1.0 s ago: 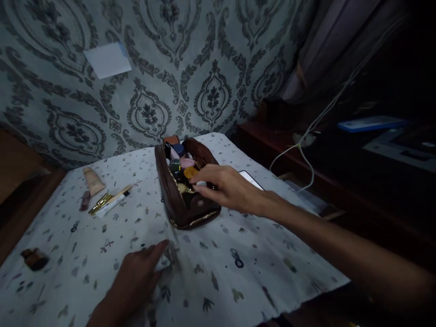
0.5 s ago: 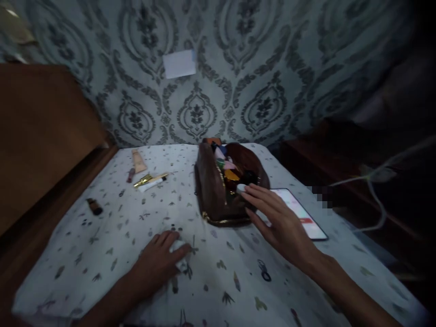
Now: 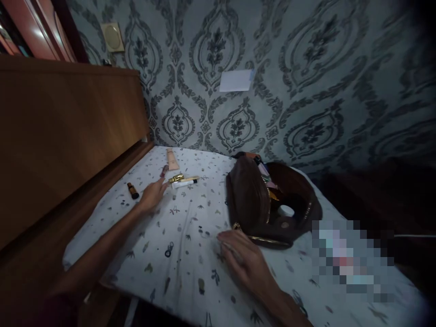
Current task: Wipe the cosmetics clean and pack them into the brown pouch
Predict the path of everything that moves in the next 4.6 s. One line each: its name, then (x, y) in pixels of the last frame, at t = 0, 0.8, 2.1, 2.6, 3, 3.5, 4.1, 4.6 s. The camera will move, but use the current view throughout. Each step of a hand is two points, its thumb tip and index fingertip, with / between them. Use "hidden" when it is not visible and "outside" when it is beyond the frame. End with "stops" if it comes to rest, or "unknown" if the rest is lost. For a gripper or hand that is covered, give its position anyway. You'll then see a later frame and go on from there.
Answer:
shiny gold cosmetic tube: (176, 179) (176, 174) (207, 218) (204, 217) (198, 212) (201, 218) (203, 222) (199, 219)
crumpled white wipe: hidden hidden (198, 220) (192, 217) (184, 211) hidden hidden (188, 218)
left hand: (167, 184)/(168, 183) (171, 184)/(171, 181) (209, 203)/(210, 209) (199, 202)/(199, 207) (187, 191)/(190, 200) (198, 206)/(200, 210) (201, 211)/(204, 210) (195, 200)/(193, 213)
right hand: (226, 245)/(217, 240) (197, 224)/(191, 212) (199, 222)/(200, 216) (204, 219)/(202, 208) (202, 214)/(205, 217) (199, 217)/(202, 221) (204, 217)/(207, 221) (199, 220)/(202, 218)

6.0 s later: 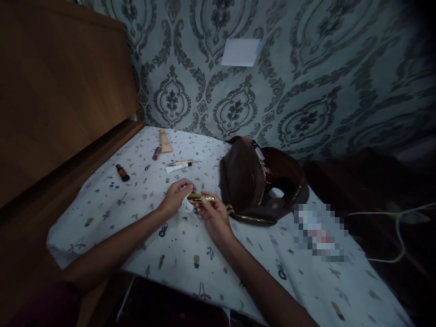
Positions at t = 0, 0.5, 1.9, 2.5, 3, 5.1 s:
shiny gold cosmetic tube: (200, 198) (199, 201) (239, 202) (316, 169) (286, 177) (299, 177)
crumpled white wipe: (187, 204) (188, 207) (199, 218) (199, 219) (199, 218) hidden
left hand: (195, 185)/(193, 190) (196, 187)/(196, 192) (209, 201)/(203, 207) (211, 203)/(200, 212) (210, 203)/(200, 214) (255, 181)/(261, 187)
right hand: (202, 197)/(203, 193) (202, 197)/(197, 196) (241, 207)/(230, 206) (312, 167)/(314, 168) (288, 177)/(288, 169) (305, 174)/(304, 169)

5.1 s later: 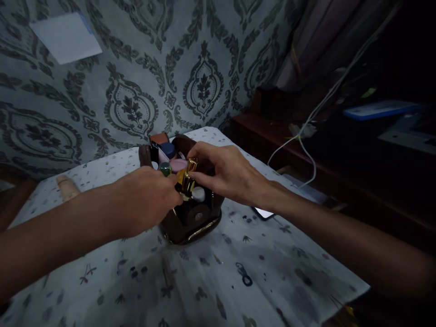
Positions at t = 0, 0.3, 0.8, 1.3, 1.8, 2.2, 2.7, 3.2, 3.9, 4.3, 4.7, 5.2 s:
shiny gold cosmetic tube: (189, 178) (187, 179) (183, 184) (182, 187) (180, 196) (177, 190) stops
small pink lip gloss: (59, 219) (59, 219) (59, 219) (59, 219) (59, 219) (59, 219) (59, 219) (54, 222) (103, 272) (112, 261) (89, 315) (82, 296)
crumpled white wipe: hidden hidden hidden hidden (88, 275) (80, 320) hidden hidden (65, 292) (94, 273) (80, 301) (62, 303)
left hand: (156, 206)/(171, 204) (160, 209)/(167, 207) (159, 209)/(163, 209) (156, 188)/(168, 192) (97, 243)/(116, 234) (89, 283)/(107, 275) (58, 240)/(70, 234) (51, 229)/(51, 230) (38, 273)/(59, 259) (95, 283)/(98, 245) (77, 286)/(90, 291) (39, 283)/(80, 284)
right hand: (192, 172)/(188, 166) (192, 174)/(187, 169) (188, 186)/(180, 181) (182, 185)/(181, 187) (180, 188)/(172, 182) (175, 188)/(171, 186) (164, 197)/(161, 186) (85, 296)/(92, 283) (70, 325)/(86, 286) (79, 308)/(93, 284) outside outside/(79, 313)

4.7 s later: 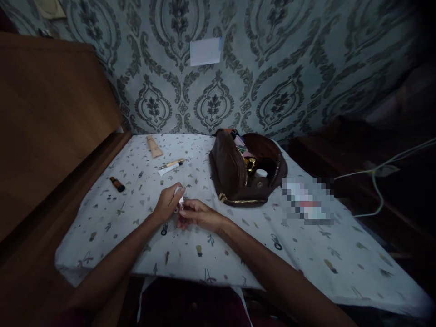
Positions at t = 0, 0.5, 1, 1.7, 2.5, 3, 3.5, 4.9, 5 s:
small pink lip gloss: (181, 207) (176, 198) (177, 200) (182, 199) (184, 195) (189, 188) (188, 196) (191, 190) (194, 188)
crumpled white wipe: (181, 197) (172, 193) (171, 191) (179, 189) (176, 190) (186, 194) (180, 193) (181, 195) (183, 197)
left hand: (184, 187)/(182, 197) (171, 176)/(176, 191) (176, 180)/(172, 196) (178, 185)/(180, 174) (177, 183)/(179, 182) (187, 192)/(191, 188) (184, 188)/(185, 186) (186, 190)/(186, 189) (188, 193)/(189, 192)
right hand: (181, 212)/(179, 213) (179, 204)/(178, 203) (176, 208)/(175, 207) (183, 198)/(185, 197) (187, 195)/(183, 189) (191, 192)/(189, 187) (188, 193)/(187, 186) (190, 190)/(190, 186) (192, 187)/(194, 185)

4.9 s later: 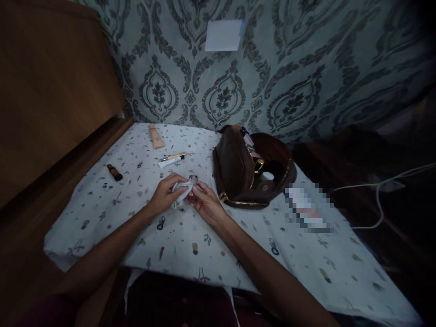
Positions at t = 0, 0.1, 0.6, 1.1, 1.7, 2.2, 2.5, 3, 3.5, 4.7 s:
small pink lip gloss: (192, 186) (195, 184) (195, 183) (195, 184) (198, 182) (215, 211) (291, 202) (311, 152) (293, 152) (272, 159)
crumpled white wipe: (182, 191) (183, 193) (182, 201) (178, 190) (180, 191) (182, 199) (194, 202) (191, 199) (184, 202) (253, 178)
left hand: (188, 186)/(188, 185) (190, 190)/(190, 188) (192, 189)/(191, 191) (185, 180)/(182, 182) (182, 178)/(182, 184) (191, 185)/(184, 191) (205, 192)/(198, 194) (197, 189)/(193, 189) (188, 190)/(185, 192) (248, 172)/(258, 170)
right hand: (192, 186)/(192, 182) (195, 184)/(195, 181) (199, 182)/(199, 177) (194, 185)/(195, 181) (192, 187)/(196, 184) (211, 220)/(207, 210) (284, 205)/(278, 194) (309, 150)/(305, 148) (290, 153)/(290, 147) (270, 162)/(276, 165)

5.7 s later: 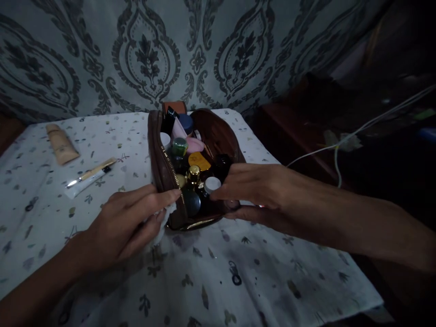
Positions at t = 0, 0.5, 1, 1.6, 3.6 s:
crumpled white wipe: (162, 222) (163, 217) (161, 220) (125, 250) hidden
left hand: (160, 209)/(186, 196) (160, 211)/(184, 196) (158, 212)/(181, 196) (129, 245)/(146, 218) outside
right hand: (227, 215)/(214, 215) (217, 203)/(209, 206) (223, 208)/(209, 210) (209, 176)/(185, 163) (41, 324)/outside

